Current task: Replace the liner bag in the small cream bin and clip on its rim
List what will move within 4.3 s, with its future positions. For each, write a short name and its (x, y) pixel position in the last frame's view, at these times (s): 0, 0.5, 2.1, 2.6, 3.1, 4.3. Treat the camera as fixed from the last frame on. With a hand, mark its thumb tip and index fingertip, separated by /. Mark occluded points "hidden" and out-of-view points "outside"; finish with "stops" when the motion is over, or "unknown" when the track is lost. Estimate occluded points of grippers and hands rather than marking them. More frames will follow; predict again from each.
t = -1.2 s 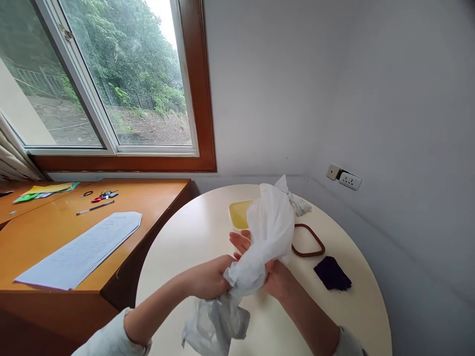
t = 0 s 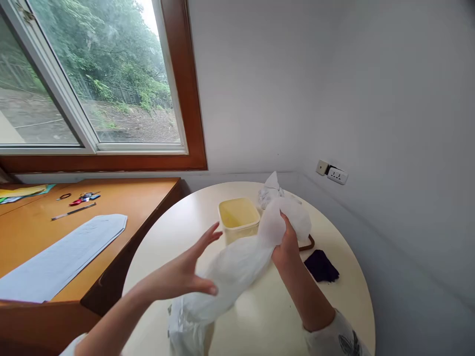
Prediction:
empty white plastic bag: (234, 270) (230, 266) (162, 260) (172, 262) (172, 255) (166, 262)
left hand: (217, 292)/(217, 228) (247, 266)/(247, 274) (174, 232)/(178, 227) (194, 232)/(183, 216) (204, 239)/(198, 227) (234, 238)/(213, 219)

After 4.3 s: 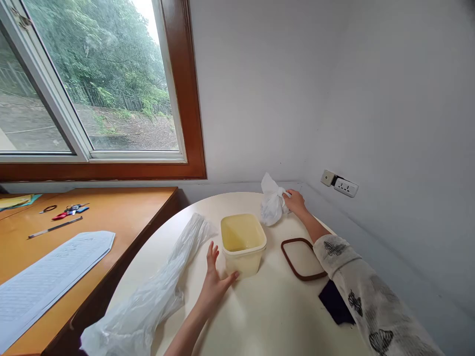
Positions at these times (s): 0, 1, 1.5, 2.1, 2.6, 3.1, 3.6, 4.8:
white plastic bag with crumpled paper: (273, 203) outside outside outside outside outside outside outside
left hand: (236, 268)/(211, 242) (278, 343)/(279, 302) (245, 299)/(240, 302) (246, 301)/(240, 312) (253, 297)/(244, 306) (243, 304)/(240, 308) stops
right hand: (284, 194)/(283, 194) (284, 311)/(286, 319) (270, 313)/(264, 313) (261, 310)/(254, 306) (262, 314)/(248, 302) (269, 315)/(256, 310) (266, 325)/(257, 317) (266, 317)/(258, 314)

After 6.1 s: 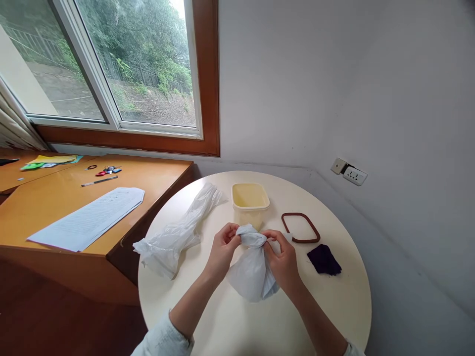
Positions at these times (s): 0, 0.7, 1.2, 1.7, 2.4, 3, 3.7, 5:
white plastic bag with crumpled paper: (252, 267) (252, 272) (254, 269) (260, 268) (255, 206) (252, 186) (253, 188) (256, 197)
left hand: (243, 237)/(242, 235) (244, 233)/(242, 232) (239, 230)/(240, 232) (259, 251)/(266, 239) (254, 155)/(247, 165) (252, 147)/(248, 153) (258, 152)/(251, 158) (249, 200)/(247, 188)
right hand: (264, 242)/(262, 237) (258, 247)/(258, 246) (267, 241)/(269, 234) (272, 231)/(270, 224) (309, 228)/(304, 220) (287, 240)/(283, 239) (280, 243)/(278, 244) (268, 252)/(266, 253)

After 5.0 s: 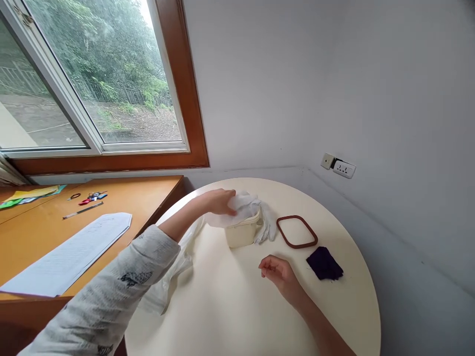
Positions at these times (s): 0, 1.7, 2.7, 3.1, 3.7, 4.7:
white plastic bag with crumpled paper: (243, 210) (261, 215) (253, 202) (239, 183) (225, 199) (233, 195)
left hand: (236, 214)/(234, 201) (247, 216)/(247, 214) (243, 216)/(244, 216) (247, 194)/(250, 190) (234, 203)/(235, 203) (241, 207)/(238, 212)
right hand: (263, 269)/(261, 270) (259, 269)/(259, 272) (260, 192)/(260, 193) (251, 182)/(253, 183) (253, 210)/(252, 201) (241, 211)/(238, 200)

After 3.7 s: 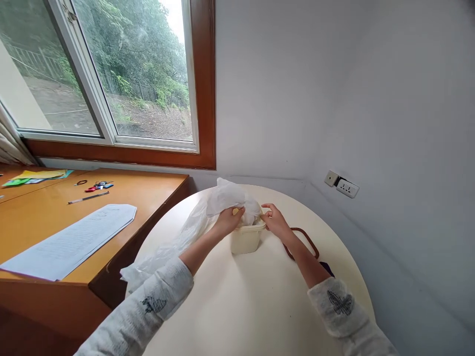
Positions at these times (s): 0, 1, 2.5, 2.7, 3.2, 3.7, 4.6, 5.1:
white plastic bag with crumpled paper: (236, 203) (251, 200) (261, 216) (260, 215) (260, 224) (264, 233) (247, 252) (257, 244)
left hand: (245, 208)/(246, 208) (258, 212)/(254, 216) (248, 218)/(244, 210) (239, 208)/(235, 213) (197, 267)/(190, 271) (266, 229)/(262, 214) (206, 246)/(210, 244) (252, 230)/(250, 223)
right hand: (262, 217)/(261, 208) (259, 215)/(255, 205) (265, 217)/(264, 211) (274, 215)/(271, 211) (308, 201)/(300, 198) (270, 201)/(262, 196) (292, 188)/(292, 191) (260, 194)/(255, 191)

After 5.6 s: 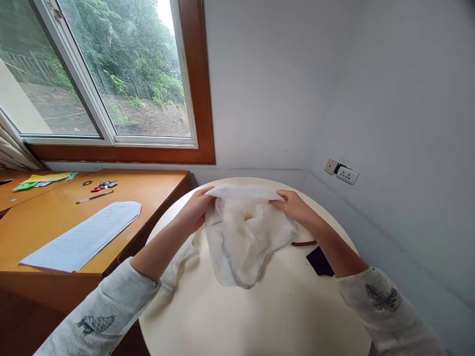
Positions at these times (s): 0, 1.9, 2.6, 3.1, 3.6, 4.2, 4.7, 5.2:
white plastic bag with crumpled paper: (245, 229) (246, 233) (248, 234) (247, 232) (247, 235) (247, 234) (249, 237) (250, 238)
left hand: (226, 195)/(226, 196) (226, 228)/(226, 219) (237, 241)/(231, 232) (251, 250)/(247, 248) (243, 254)/(237, 263) (238, 236)/(231, 202) (247, 247)/(248, 224) (239, 258)/(246, 233)

